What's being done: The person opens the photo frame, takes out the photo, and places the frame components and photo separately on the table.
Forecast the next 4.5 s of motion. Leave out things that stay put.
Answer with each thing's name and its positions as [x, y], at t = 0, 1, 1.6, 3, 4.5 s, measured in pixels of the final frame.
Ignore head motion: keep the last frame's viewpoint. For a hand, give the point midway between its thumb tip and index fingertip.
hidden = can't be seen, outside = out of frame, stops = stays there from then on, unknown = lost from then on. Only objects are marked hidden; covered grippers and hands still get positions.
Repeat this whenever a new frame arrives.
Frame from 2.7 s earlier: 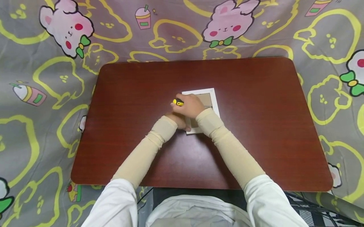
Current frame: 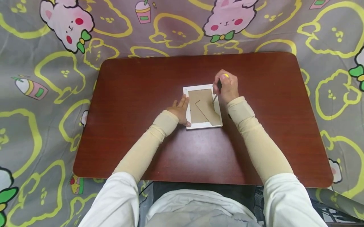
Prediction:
black and yellow screwdriver: [219, 88] [252, 95] [266, 111] stops
white photo frame: [202, 107] [202, 108] [202, 109] [201, 102] [212, 88]
brown cardboard backing board: [202, 106] [202, 106] [203, 114] [201, 106] [208, 91]
left hand: [189, 111] [189, 113] [189, 114] [220, 112] [211, 102]
right hand: [217, 79] [253, 95] [215, 110] [217, 97] [204, 103]

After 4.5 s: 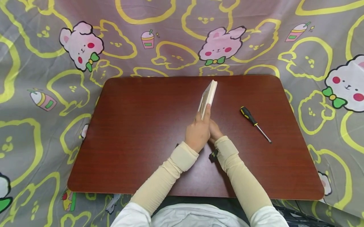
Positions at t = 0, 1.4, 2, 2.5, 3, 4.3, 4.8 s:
white photo frame: [207, 102] [206, 107] [207, 108] [209, 109] [209, 111] [207, 127] [208, 128]
photo of a potted plant: hidden [205, 109] [206, 109] [208, 109] [208, 110] [206, 126] [207, 127]
left hand: [206, 114] [194, 110] [193, 110] [192, 111] [192, 113] [193, 129] [194, 129]
right hand: [200, 116] [213, 118] [219, 116] [223, 114] [224, 114] [220, 131] [221, 132]

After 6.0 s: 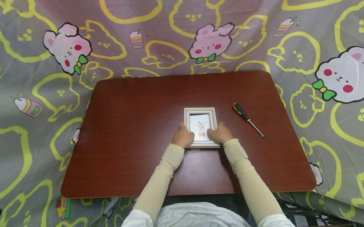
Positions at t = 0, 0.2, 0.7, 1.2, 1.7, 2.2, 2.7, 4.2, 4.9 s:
white photo frame: [201, 127] [200, 122] [188, 108] [177, 99] [174, 94] [170, 94] stops
left hand: [187, 128] [186, 123] [174, 108] [164, 98] [162, 93] [159, 94] [159, 95] [190, 142] [196, 140]
right hand: [214, 128] [213, 122] [201, 107] [189, 96] [185, 92] [181, 93] [181, 94] [214, 140] [213, 140]

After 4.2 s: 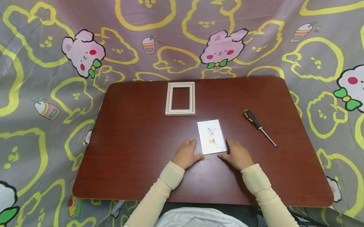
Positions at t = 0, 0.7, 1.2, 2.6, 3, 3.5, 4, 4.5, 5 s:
photo of a potted plant: [212, 136] [214, 136] [212, 135] [212, 135] [212, 135] [212, 135] [213, 135] [215, 137] [217, 143]
clear plastic pane: [212, 136] [213, 135] [208, 135] [180, 143] stops
left hand: [200, 148] [205, 146] [199, 145] [170, 152] [169, 152] [181, 150] [204, 152] [205, 151] [206, 157]
right hand: [223, 147] [223, 146] [219, 147] [188, 158] [188, 157] [207, 146] [223, 149] [225, 152] [227, 159]

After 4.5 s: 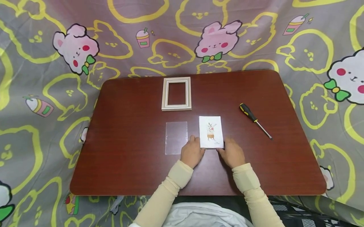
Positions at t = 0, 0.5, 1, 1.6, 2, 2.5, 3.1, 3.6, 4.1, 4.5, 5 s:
photo of a potted plant: [211, 132] [213, 138] [213, 138] [213, 138] [213, 129] [211, 113] [209, 97] [209, 94] stops
left hand: [202, 146] [203, 152] [202, 144] [202, 141] [201, 133] [200, 118] [198, 102] [200, 97] [200, 97] [199, 97] [195, 88]
right hand: [221, 147] [223, 153] [224, 144] [224, 144] [226, 135] [223, 119] [222, 101] [220, 97] stops

